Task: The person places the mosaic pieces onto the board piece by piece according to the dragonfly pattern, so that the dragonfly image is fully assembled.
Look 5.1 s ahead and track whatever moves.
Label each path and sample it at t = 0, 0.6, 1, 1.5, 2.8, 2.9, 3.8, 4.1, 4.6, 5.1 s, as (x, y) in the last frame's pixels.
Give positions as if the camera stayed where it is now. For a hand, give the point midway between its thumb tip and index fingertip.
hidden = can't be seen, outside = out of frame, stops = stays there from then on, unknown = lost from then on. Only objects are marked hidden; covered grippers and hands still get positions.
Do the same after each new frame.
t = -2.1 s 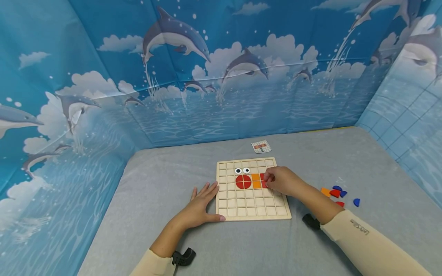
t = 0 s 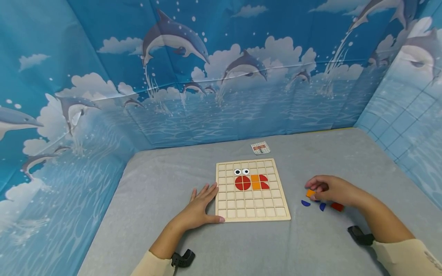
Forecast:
orange square piece: (311, 193) (312, 194) (310, 191) (301, 186) (234, 179) (233, 178) stops
right hand: (313, 193) (314, 197) (313, 193) (305, 187) (240, 180) (239, 180) (237, 181) (237, 181) (245, 170) (281, 167)

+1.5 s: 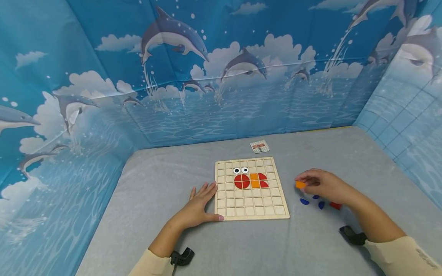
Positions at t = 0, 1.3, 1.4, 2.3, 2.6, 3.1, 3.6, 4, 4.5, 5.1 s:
orange square piece: (300, 185) (233, 177) (232, 177) stops
right hand: (304, 186) (240, 179) (238, 178) (237, 180) (237, 180) (244, 169) (281, 166) (307, 174) (323, 188) (331, 195)

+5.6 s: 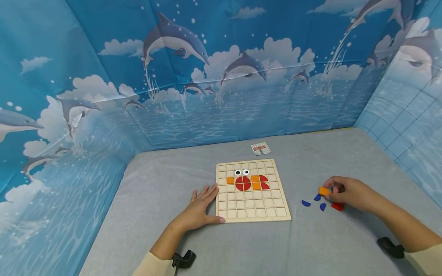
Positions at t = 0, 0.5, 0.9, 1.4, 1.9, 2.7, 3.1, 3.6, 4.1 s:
orange square piece: (324, 191) (302, 185) (270, 185) (246, 190) (234, 187) stops
right hand: (331, 193) (309, 188) (278, 188) (254, 191) (242, 188) (239, 189) (239, 189) (247, 180) (275, 178)

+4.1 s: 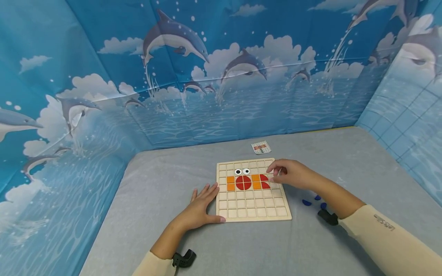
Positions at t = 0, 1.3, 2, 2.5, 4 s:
red quarter-circle piece: hidden (337, 193) (336, 192) (325, 190) (258, 179)
right hand: (276, 177) (342, 195) (343, 196) (331, 192) (264, 181)

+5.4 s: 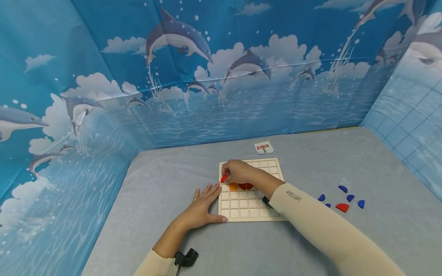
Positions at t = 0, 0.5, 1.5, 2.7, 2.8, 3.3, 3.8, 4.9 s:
right hand: (231, 181) (232, 182) (233, 182) (248, 172) (252, 170) (286, 172) (319, 183) (349, 209)

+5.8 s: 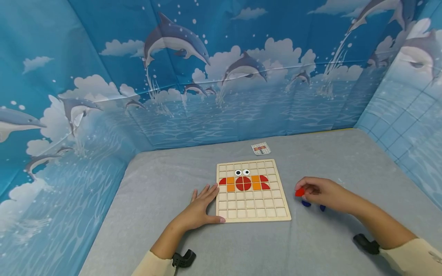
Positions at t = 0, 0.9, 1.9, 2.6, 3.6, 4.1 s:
red quarter-circle piece: (300, 192) (254, 184) (225, 185) stops
right hand: (307, 194) (261, 184) (232, 184) (230, 186) (229, 186) (240, 176)

